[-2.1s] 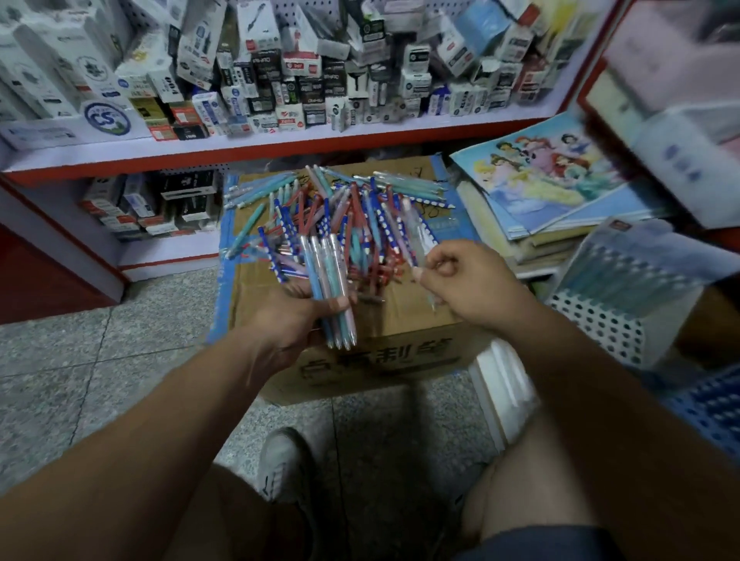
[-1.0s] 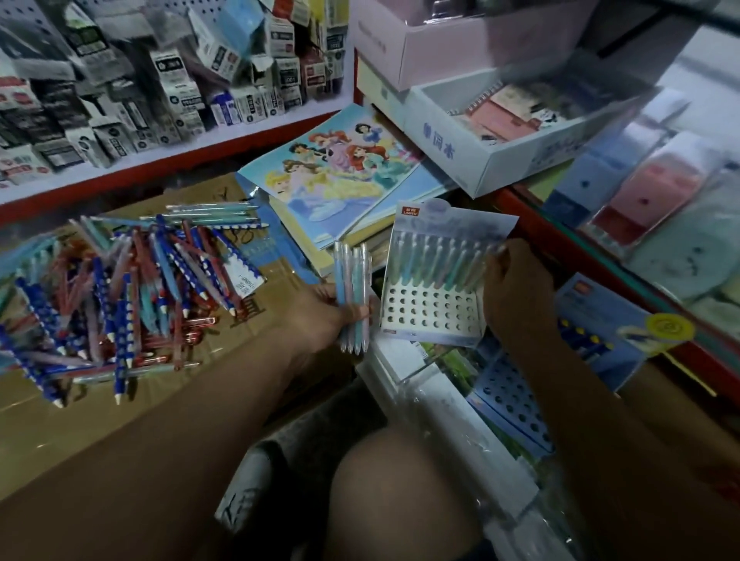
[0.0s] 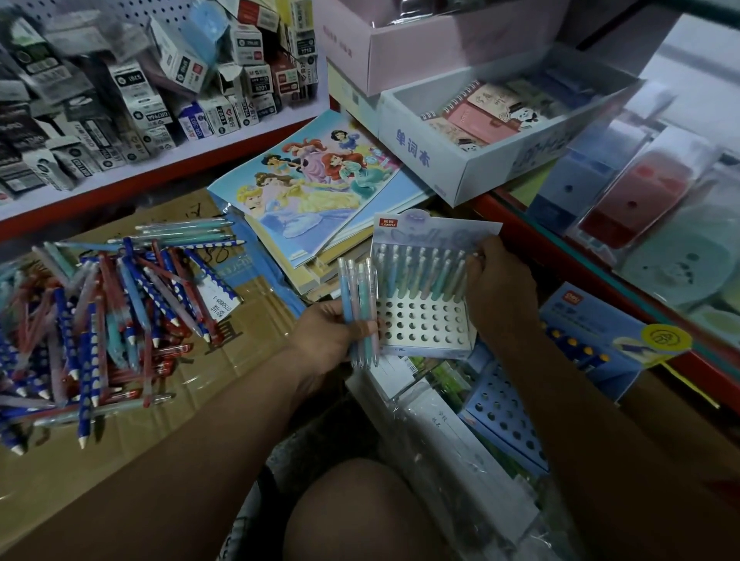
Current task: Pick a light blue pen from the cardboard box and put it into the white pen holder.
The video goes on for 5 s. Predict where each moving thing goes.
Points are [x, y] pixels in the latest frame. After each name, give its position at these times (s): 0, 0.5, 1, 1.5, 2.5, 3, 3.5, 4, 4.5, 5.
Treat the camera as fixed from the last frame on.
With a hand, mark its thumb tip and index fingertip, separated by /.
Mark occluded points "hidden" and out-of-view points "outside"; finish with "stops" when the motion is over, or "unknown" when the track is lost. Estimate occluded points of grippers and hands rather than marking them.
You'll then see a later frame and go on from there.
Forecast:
bunch of pastel pens: [360, 311] [369, 314] [332, 308] [341, 312] [342, 308] [346, 309] [360, 300] [357, 294] [369, 296] hidden
left hand: [373, 325]/[377, 316] [379, 333]/[383, 322] [349, 321]/[354, 313] [356, 326]/[358, 319] [358, 327]/[361, 315] [362, 329]/[364, 316] [378, 334]/[382, 323] [367, 322]/[359, 309] [368, 321]/[368, 309] [376, 324]/[372, 288]
right hand: [476, 256]/[481, 252] [400, 281]/[401, 272] [405, 258]/[409, 262] [384, 278]/[385, 283] [407, 261]/[411, 261] [394, 278]/[398, 279] [384, 280]/[386, 275] [419, 267]/[424, 268] [409, 279]/[416, 285] [433, 262]/[440, 273]

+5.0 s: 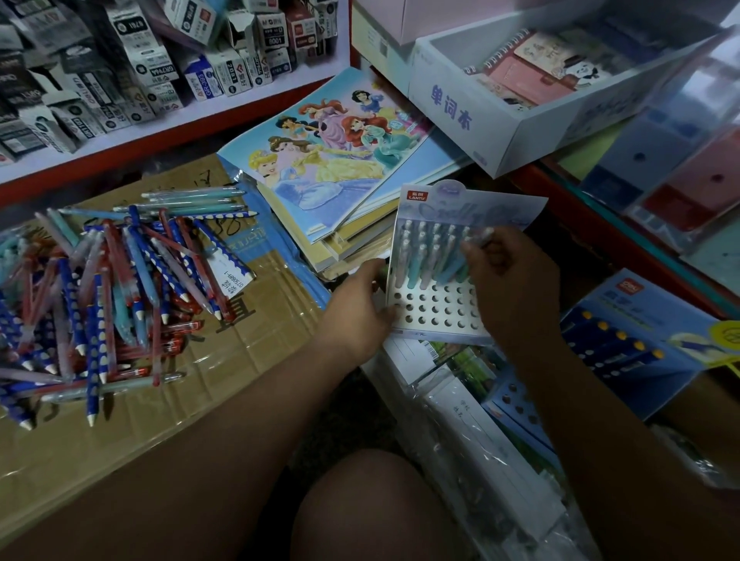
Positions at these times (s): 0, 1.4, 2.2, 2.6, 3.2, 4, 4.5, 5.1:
bunch of light blue and clear pens: hidden hidden hidden hidden hidden [46, 289] [50, 273] [40, 269]
left hand: [399, 306]/[395, 268] [161, 299]/[164, 307] outside outside [45, 438]/[49, 448] [29, 274]/[41, 257] [55, 265]/[48, 244] [51, 261]/[59, 245]
right hand: [467, 240]/[474, 254] [232, 341]/[234, 338] [131, 395]/[130, 392] [137, 421]/[137, 420] [144, 384]/[151, 378] [167, 192]/[171, 196] [193, 190]/[177, 193] [96, 228]/[87, 217]

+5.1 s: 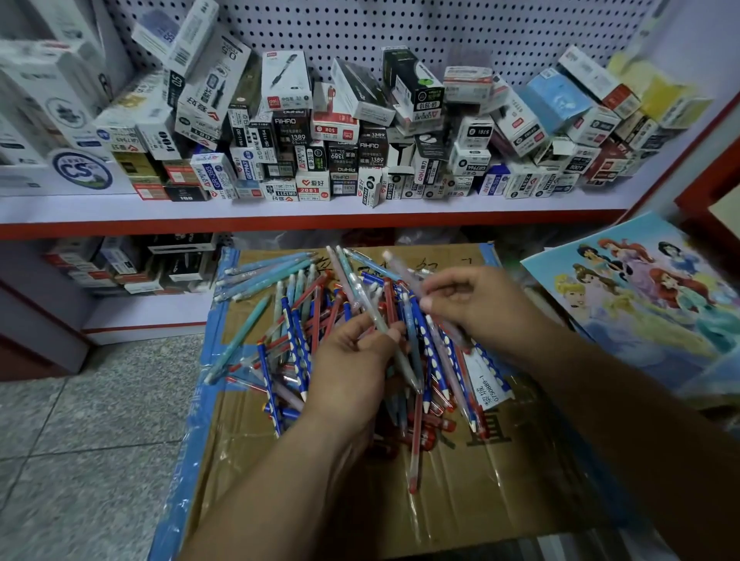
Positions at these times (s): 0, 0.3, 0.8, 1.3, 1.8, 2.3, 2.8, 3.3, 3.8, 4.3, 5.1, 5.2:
bunch of light blue and clear pens: [385, 332] [397, 351] [390, 342] [386, 340] [383, 344] [382, 343] [385, 343] [387, 348] [381, 348] [387, 348] [679, 529] [707, 550]
light blue pen: hidden hidden hidden hidden [423, 277] [423, 277] [423, 277] [423, 277] [423, 277] [425, 259] outside outside
left hand: [400, 331]/[407, 317] [394, 333]/[404, 343] [392, 332]/[400, 328] [396, 337]/[407, 337] [393, 338]/[399, 333] [400, 348]/[406, 341] [401, 347]/[408, 341] [398, 344]/[403, 338] [398, 353]/[399, 343] [405, 350]/[405, 338] outside/[701, 520] outside/[722, 547]
right hand: [423, 305]/[420, 292] [407, 343]/[395, 339] [463, 282]/[460, 285] [433, 284]/[428, 280] [399, 320]/[404, 321] [447, 294]/[448, 286] [453, 283]/[454, 283] [407, 344]/[399, 337] [436, 269]/[436, 262] [432, 263]/[434, 265] outside outside

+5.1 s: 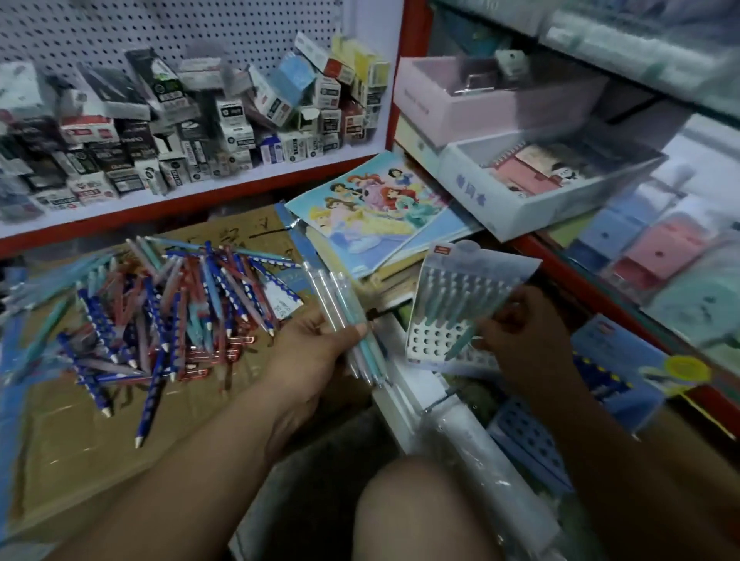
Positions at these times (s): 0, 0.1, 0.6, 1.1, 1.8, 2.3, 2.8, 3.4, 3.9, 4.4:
bunch of light blue and clear pens: [347, 324] [365, 329] [399, 335] [411, 333] [438, 342] [420, 334] [420, 332] [434, 340] [423, 334] [426, 339]
light blue pen: [476, 326] [503, 324] [494, 305] [484, 302] hidden hidden hidden hidden hidden hidden
teal pen: hidden hidden hidden hidden hidden hidden hidden [467, 334] [503, 310] [494, 314]
left hand: [364, 328]/[364, 316] [383, 337]/[379, 327] [414, 340]/[409, 329] [425, 338]/[420, 329] [450, 355]/[450, 341] [433, 343]/[433, 332] [432, 344]/[433, 334] [448, 355]/[451, 341] [436, 350]/[437, 335] [440, 353]/[441, 339]
right hand: [479, 321]/[491, 313] [496, 326]/[505, 309] [486, 308]/[495, 310] [475, 312]/[484, 313] [447, 324]/[453, 313] [502, 291]/[509, 286] [485, 307]/[490, 307] [471, 307]/[475, 306] [509, 294]/[515, 287] [494, 309]/[506, 301]

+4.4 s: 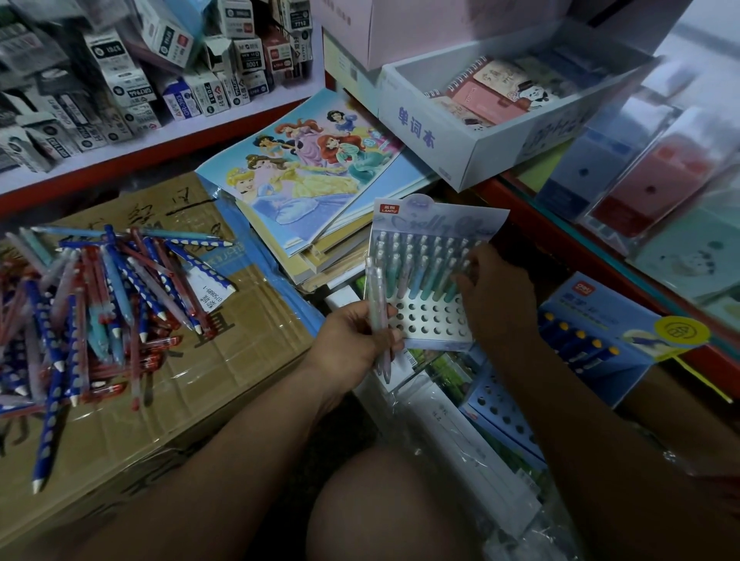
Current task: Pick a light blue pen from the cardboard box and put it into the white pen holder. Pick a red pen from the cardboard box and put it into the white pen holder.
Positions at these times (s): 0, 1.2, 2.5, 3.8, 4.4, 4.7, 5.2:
bunch of light blue and clear pens: [379, 318] [372, 298] hidden hidden hidden hidden hidden
left hand: [396, 334]/[398, 316] [392, 325]/[394, 304] [397, 318]/[396, 304] [381, 342]/[378, 292] [240, 308]/[242, 310] [79, 326]/[85, 336] [54, 352]/[56, 352]
right hand: [458, 273]/[471, 262] [472, 266]/[484, 258] [403, 275]/[407, 276] [379, 276]/[381, 280] [322, 322]/[320, 321] [192, 327]/[194, 324] [193, 342]/[204, 330]

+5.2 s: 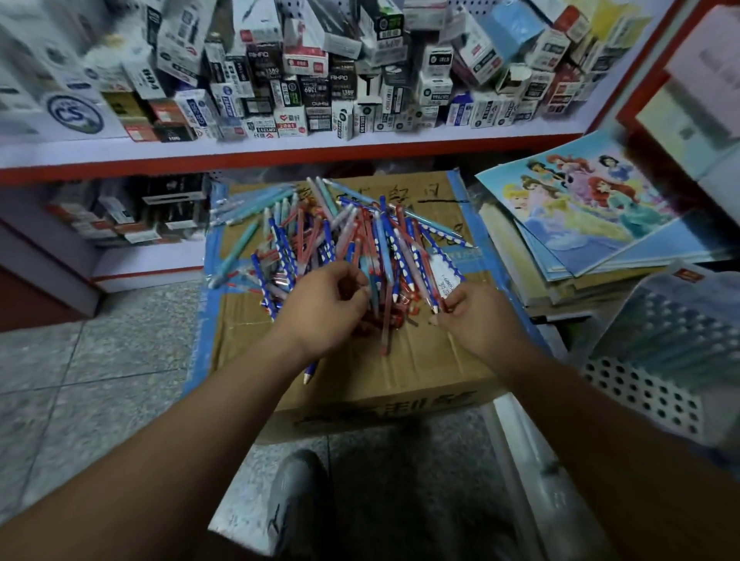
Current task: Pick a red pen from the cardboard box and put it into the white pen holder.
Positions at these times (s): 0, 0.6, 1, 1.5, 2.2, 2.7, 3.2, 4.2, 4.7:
red pen: [425, 268] [469, 287] [396, 272] [377, 269] [390, 269] hidden hidden hidden hidden
red pen: hidden hidden [425, 260] [424, 260] [437, 277] [386, 268] hidden hidden hidden
bunch of red pens: hidden hidden hidden hidden hidden hidden [340, 256] [341, 254] [299, 288]
left hand: [366, 286]/[368, 287] [421, 291]/[426, 262] [401, 300]/[400, 302] [386, 288]/[385, 289] [400, 298]/[394, 296] [404, 290]/[407, 290] [356, 271]/[364, 266] [364, 267]/[372, 268] [318, 302]/[325, 296]
right hand: [430, 319]/[445, 313] [499, 253]/[499, 265] [446, 264]/[447, 266] [431, 286]/[434, 288] [455, 312]/[454, 315] [407, 299]/[403, 286] [421, 236]/[430, 236] [379, 284]/[382, 284] [373, 330]/[394, 333]

